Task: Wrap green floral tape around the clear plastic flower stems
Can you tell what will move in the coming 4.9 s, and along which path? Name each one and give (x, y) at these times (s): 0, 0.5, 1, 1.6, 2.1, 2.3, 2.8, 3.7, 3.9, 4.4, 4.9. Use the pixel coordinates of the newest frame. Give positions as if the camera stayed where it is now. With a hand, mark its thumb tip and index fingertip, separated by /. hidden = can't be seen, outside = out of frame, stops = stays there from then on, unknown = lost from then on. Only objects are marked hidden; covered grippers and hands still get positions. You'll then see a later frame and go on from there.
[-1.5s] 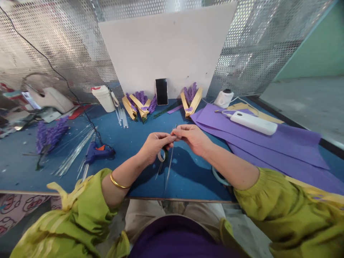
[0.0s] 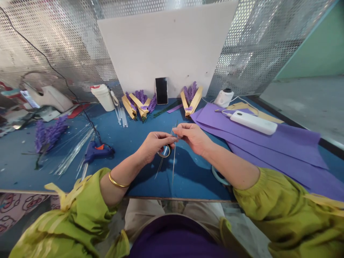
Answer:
left hand: (178, 138)/(177, 143) (177, 137)/(175, 144) (179, 141)/(179, 143) (179, 141)/(178, 143) (177, 141)/(178, 141) (174, 147)/(180, 143) (177, 142)/(176, 145) (179, 139)/(176, 143) (179, 141)/(178, 143) (179, 142)/(180, 145) (180, 144)/(180, 148)
right hand: (172, 131)/(180, 136) (172, 131)/(173, 134) (170, 132)/(179, 138) (172, 131)/(180, 136) (173, 130)/(177, 137) (174, 129)/(179, 136) (173, 129)/(181, 137) (171, 131)/(181, 137) (170, 132)/(181, 137) (183, 117)/(182, 119) (183, 117)/(191, 124)

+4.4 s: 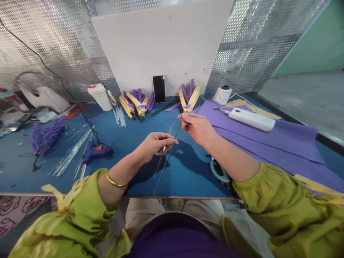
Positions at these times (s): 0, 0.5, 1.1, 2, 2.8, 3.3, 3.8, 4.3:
clear plastic flower stem: (169, 154) (169, 152) (172, 152) (171, 148) (173, 146) stops
right hand: (181, 115)/(180, 117) (180, 115)/(189, 122) (179, 116)/(179, 121) (172, 126)/(173, 132) (171, 126)/(174, 134) (171, 128)/(179, 135) (171, 127)/(170, 131) (169, 130)/(179, 135)

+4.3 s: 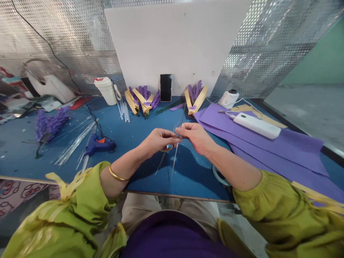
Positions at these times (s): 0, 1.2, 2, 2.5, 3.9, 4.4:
clear plastic flower stem: (178, 143) (177, 136) (178, 138) (176, 136) (178, 135) (180, 133)

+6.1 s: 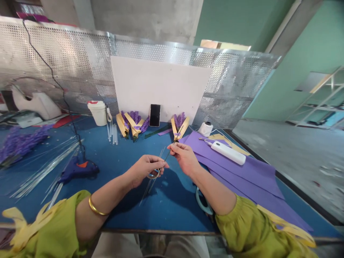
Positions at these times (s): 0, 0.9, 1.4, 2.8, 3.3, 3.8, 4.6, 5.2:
right hand: (170, 145)/(170, 150) (187, 133)/(187, 138) (177, 139)/(172, 144) (163, 155)/(165, 161) (162, 154)/(170, 161) (162, 156)/(164, 160) (162, 157)/(165, 161) (161, 155)/(168, 161)

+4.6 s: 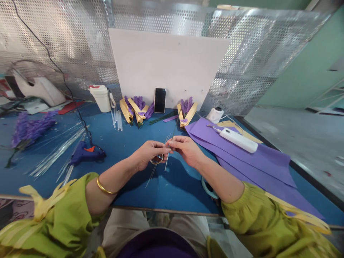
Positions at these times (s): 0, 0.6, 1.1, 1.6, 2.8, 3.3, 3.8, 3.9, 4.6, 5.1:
clear plastic flower stem: (171, 142) (173, 140) (174, 138) (173, 136) (175, 127) (176, 127) (179, 131) stops
left hand: (172, 151)/(171, 153) (173, 154)/(173, 155) (167, 155)/(172, 155) (173, 151)/(172, 155) (174, 152)/(172, 154) (175, 154)/(174, 156) (175, 154)/(174, 156) (175, 153)/(174, 156) (174, 152)/(173, 155) (172, 150)/(173, 152)
right hand: (168, 143)/(171, 147) (168, 141)/(174, 147) (169, 142)/(175, 148) (167, 141)/(172, 147) (169, 143)/(169, 147) (166, 144)/(175, 149) (172, 139)/(177, 145) (171, 138)/(178, 145) (170, 139)/(173, 144) (177, 132)/(175, 135)

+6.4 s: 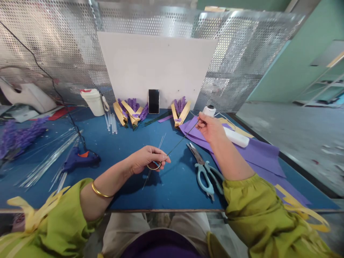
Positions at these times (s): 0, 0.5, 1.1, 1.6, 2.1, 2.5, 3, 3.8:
green floral tape roll: (154, 165) (154, 162) (154, 158) (158, 159) (159, 164) (155, 161) (151, 160) (152, 162)
clear plastic flower stem: (187, 134) (181, 130) (173, 125) (175, 127) (176, 127) (178, 124) (180, 121) (176, 116)
left hand: (168, 158)/(169, 162) (168, 154)/(168, 158) (167, 148)/(167, 152) (166, 149)/(169, 149) (165, 158)/(169, 159) (167, 156)/(170, 156) (168, 153)/(167, 156) (167, 153)/(165, 157)
right hand: (197, 112)/(200, 117) (186, 121)/(184, 123) (167, 139)/(166, 142) (166, 139)/(168, 144) (168, 137)/(169, 142) (171, 136)/(172, 141) (168, 137)/(171, 143) (164, 143)/(171, 149)

